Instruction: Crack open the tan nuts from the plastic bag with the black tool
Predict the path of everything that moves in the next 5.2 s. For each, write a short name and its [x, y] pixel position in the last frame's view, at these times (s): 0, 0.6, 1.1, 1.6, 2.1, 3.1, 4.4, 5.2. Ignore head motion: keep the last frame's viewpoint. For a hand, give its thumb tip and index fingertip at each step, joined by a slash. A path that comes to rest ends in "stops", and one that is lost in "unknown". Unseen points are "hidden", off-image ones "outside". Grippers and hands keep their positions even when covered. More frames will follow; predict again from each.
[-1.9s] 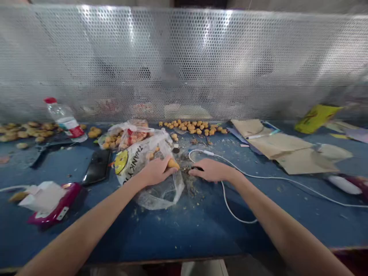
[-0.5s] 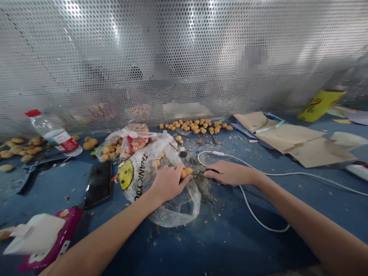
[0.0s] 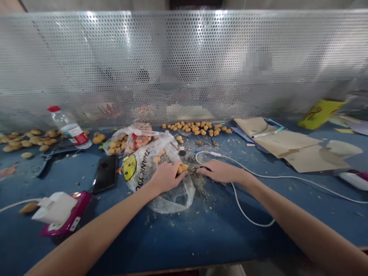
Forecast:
black plier-like cracking tool: [203, 169] [206, 174] [207, 176] [207, 176] [208, 176] [213, 164] [208, 172] [208, 171]
left hand: [187, 172]/[180, 169] [188, 175]/[181, 169] [187, 175]/[183, 168] [187, 177]/[182, 169] [186, 175]/[182, 165] [181, 171]/[182, 164] [187, 178]/[188, 171] [187, 177]/[188, 170]
right hand: [198, 172]/[208, 178] [200, 178]/[206, 177] [202, 180]/[203, 174] [202, 180]/[205, 177] [203, 181]/[205, 176] [210, 166]/[205, 159] [206, 174]/[197, 165] [206, 173]/[197, 165]

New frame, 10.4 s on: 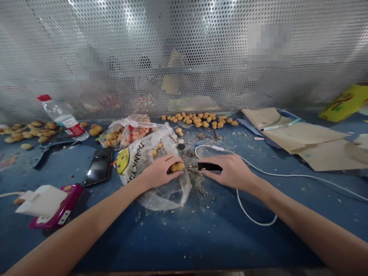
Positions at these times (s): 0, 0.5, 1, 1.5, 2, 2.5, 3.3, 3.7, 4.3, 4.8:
tan nut: [178, 166] [177, 166] [179, 161] [187, 162] [191, 162] [189, 166] [181, 181] stops
black plier-like cracking tool: [207, 166] [207, 166] [206, 167] [206, 167] [207, 168] [209, 167] [207, 176] stops
left hand: [181, 173]/[183, 163] [181, 172]/[183, 162] [176, 166]/[181, 155] [180, 170]/[186, 158] [182, 175]/[192, 159] [183, 175]/[188, 167] [185, 191]/[190, 177] stops
right hand: [204, 170]/[199, 162] [204, 170]/[199, 162] [203, 170]/[198, 163] [202, 169]/[198, 162] [203, 172]/[200, 165] [201, 171]/[206, 167] [201, 181]/[203, 177] stops

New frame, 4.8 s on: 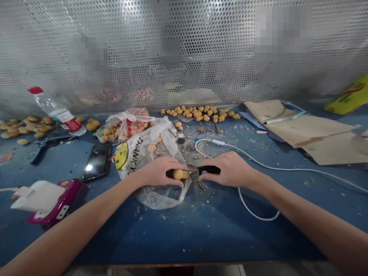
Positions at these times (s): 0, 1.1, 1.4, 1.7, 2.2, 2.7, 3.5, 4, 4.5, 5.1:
tan nut: [180, 174] [178, 175] [178, 175] [178, 175] [178, 174] [179, 175] [178, 175] [179, 173] [179, 165] [175, 174]
left hand: [183, 186]/[189, 171] [184, 183]/[175, 176] [184, 184]/[175, 176] [184, 184]/[176, 176] [184, 183]/[175, 176] [185, 184]/[175, 176] [184, 184]/[175, 176] [184, 182]/[178, 175] [181, 171]/[188, 157] [185, 181]/[177, 174]

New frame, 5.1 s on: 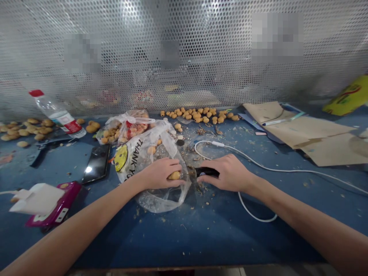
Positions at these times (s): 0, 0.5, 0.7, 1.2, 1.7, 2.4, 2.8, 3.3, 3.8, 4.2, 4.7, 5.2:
left hand: [185, 183]/[177, 176] [185, 183]/[177, 176] [186, 183]/[177, 176] [187, 180]/[176, 177] [186, 181]/[178, 175] [184, 178]/[178, 173] stops
right hand: [199, 178]/[200, 170] [199, 177]/[200, 170] [200, 176]/[200, 168] [201, 176]/[203, 169] [202, 177]/[202, 167] [204, 174]/[198, 163] stops

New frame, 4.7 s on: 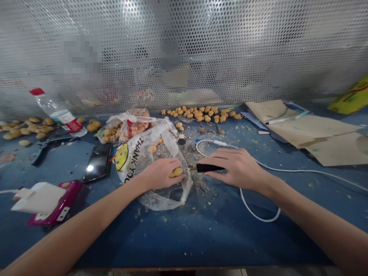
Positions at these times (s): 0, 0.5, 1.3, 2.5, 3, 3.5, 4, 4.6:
left hand: [185, 176]/[178, 172] [185, 175]/[178, 172] [185, 176]/[178, 173] [179, 169]/[176, 169] stops

